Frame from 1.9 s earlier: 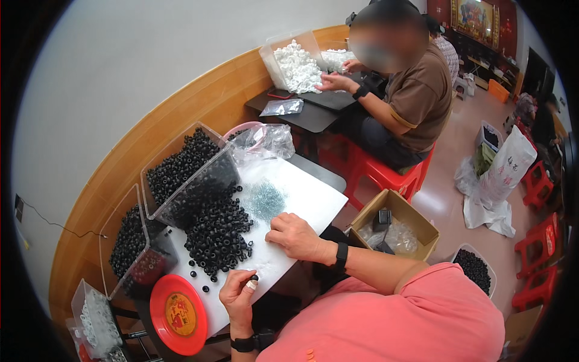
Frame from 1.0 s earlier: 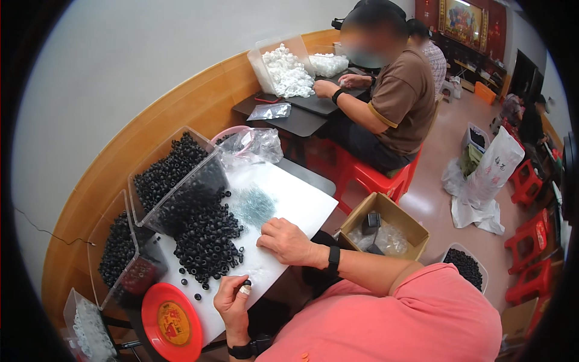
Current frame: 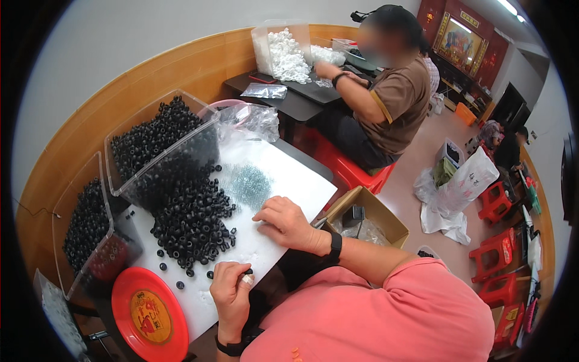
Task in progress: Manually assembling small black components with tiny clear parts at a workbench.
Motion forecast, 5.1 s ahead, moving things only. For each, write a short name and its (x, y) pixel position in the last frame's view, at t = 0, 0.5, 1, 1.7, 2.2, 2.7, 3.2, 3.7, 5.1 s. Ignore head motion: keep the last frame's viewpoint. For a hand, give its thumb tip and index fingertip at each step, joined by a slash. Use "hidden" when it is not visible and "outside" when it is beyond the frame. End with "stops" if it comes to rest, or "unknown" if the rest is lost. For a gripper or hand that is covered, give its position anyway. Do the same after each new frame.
black round plastic cap: (249, 271) (256, 275) (250, 272) (234, 266) (228, 272) (218, 278) (230, 276) (223, 266) (222, 265)
tiny metal spring: hidden hidden hidden hidden (234, 259) (227, 256) (241, 241) (240, 241) (237, 239)
left hand: (248, 278)/(248, 268) (256, 279)/(256, 272) (246, 279)/(249, 266) (235, 270)/(233, 258) (227, 276)/(224, 262) (216, 283)/(215, 271) (230, 281)/(227, 271) (216, 273)/(216, 261) (226, 297)/(231, 283)
right hand: (263, 229)/(260, 223) (265, 225)/(265, 219) (260, 227)/(265, 222) (262, 225)/(259, 223) (238, 260)/(236, 254) (232, 261)/(231, 256) (246, 243)/(247, 239) (245, 243)/(246, 239) (240, 240)/(244, 237)

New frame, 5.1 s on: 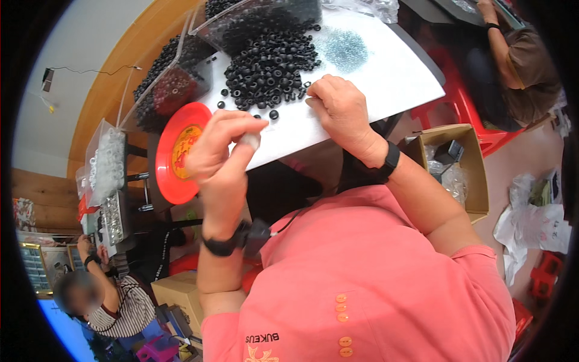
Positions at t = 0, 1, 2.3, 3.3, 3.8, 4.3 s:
left hand: (252, 140)/(262, 124) (200, 300)/(232, 299) (270, 122)/(269, 113) (276, 172)/(260, 181) (242, 199)/(245, 211) (248, 242)/(257, 218)
right hand: (311, 101)/(316, 97) (311, 103)/(315, 98) (312, 105)/(315, 101) (321, 98)/(321, 96) stops

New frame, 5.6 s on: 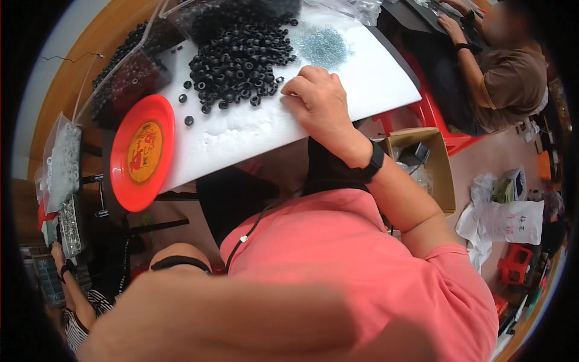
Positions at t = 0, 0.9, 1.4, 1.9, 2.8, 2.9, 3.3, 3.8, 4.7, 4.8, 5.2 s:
black round plastic cap: (255, 100) (254, 100) (267, 118) (270, 121) (256, 119) (252, 120) stops
tiny metal spring: hidden (281, 95) (266, 109) (269, 117) hidden hidden hidden hidden hidden hidden hidden
left hand: (325, 306)/(315, 265) (245, 111)/(251, 98) (260, 122)/(264, 110) (267, 128)/(273, 114) (252, 125)/(260, 108) (250, 125)/(258, 109) (251, 122)/(258, 107) (247, 128)/(253, 115) (247, 126)/(255, 110) stops
right hand: (284, 98)/(288, 97) (285, 101)/(291, 97) (272, 109)/(278, 104) (277, 116)/(281, 111) unknown

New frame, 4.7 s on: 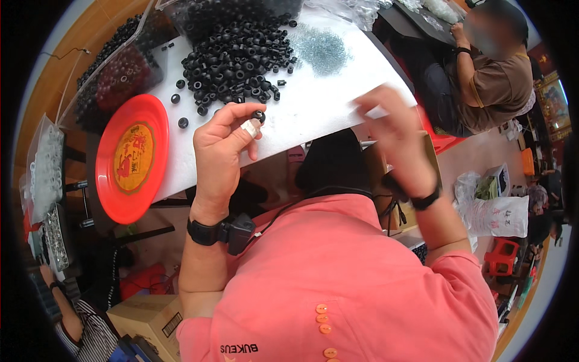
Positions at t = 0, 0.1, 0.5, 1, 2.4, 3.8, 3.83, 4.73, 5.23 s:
black round plastic cap: (259, 117) (262, 116) (261, 117) (263, 117) (267, 118) (275, 114) stops
left hand: (255, 123)/(263, 107) (257, 121)/(265, 106) (259, 123)/(265, 108) (261, 125)/(268, 110) (264, 126)/(273, 111) (270, 117)/(277, 105) stops
right hand: (360, 117)/(361, 107) (324, 145)/(316, 129) (338, 150)/(332, 139) (321, 114)/(325, 113) (308, 75)/(304, 74) (294, 115)/(294, 108) (292, 118)/(290, 110) (311, 89)/(310, 87) (317, 95)/(316, 91)

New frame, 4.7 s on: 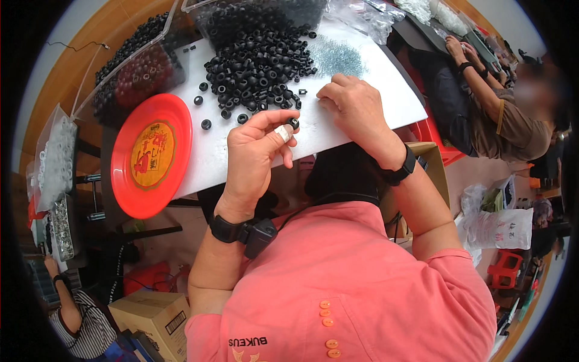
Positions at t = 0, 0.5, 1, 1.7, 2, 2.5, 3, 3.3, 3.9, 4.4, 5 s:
black round plastic cap: (294, 123) (292, 124) (293, 124) (292, 126) (292, 126) (293, 127) (296, 129) (295, 129) (306, 125) (302, 134) (299, 139)
small black plastic insert: hidden (328, 104) (294, 115) (294, 118) (295, 120) (296, 121) (298, 123) (298, 122) hidden hidden hidden
left hand: (288, 127)/(296, 113) (287, 129)/(294, 115) (287, 127)/(293, 116) (287, 128)/(290, 118) (288, 128)/(291, 118) (289, 129)/(292, 120) (293, 131)/(296, 122) (292, 131)/(295, 123) (297, 126)/(304, 124) (296, 132)/(304, 136) (291, 134)/(302, 136)
right hand: (326, 100)/(324, 98) (331, 106)/(330, 103) (300, 116)/(303, 109) (300, 122)/(302, 116) (302, 120)/(304, 115) (301, 119)/(305, 118) (306, 121)/(310, 118) (303, 125)/(308, 121) (307, 133)/(317, 124) (301, 140)/(313, 129) (297, 139)/(308, 137)

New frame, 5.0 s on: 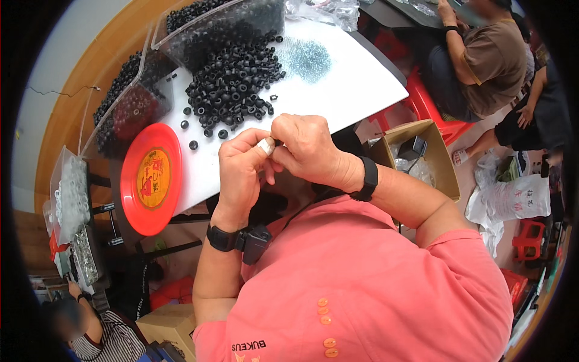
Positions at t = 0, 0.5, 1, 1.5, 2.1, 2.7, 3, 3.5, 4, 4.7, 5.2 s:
black round plastic cap: (277, 143) (155, 156) (145, 163) stops
tiny metal spring: hidden hidden hidden hidden hidden (329, 80) (330, 82) (304, 81) (310, 85) (314, 76) (307, 83)
left hand: (269, 140)/(279, 140) (157, 162)/(154, 156) (255, 138)/(254, 124) (277, 105)/(279, 92) (288, 90)/(291, 88) (298, 90)/(302, 88) (298, 90)/(299, 89) (299, 90)/(299, 88) (301, 92)/(300, 89) (298, 86)/(296, 85) (303, 90)/(307, 93)
right hand: (275, 143)/(283, 140) (308, 80)/(300, 76) (307, 90)/(296, 80) (330, 98)/(317, 87) (329, 84)/(325, 79) (333, 84)/(335, 81) (333, 86)/(335, 84) (309, 83)/(307, 81) (316, 83)/(317, 79) (319, 81)/(319, 72) (313, 84)/(308, 80)

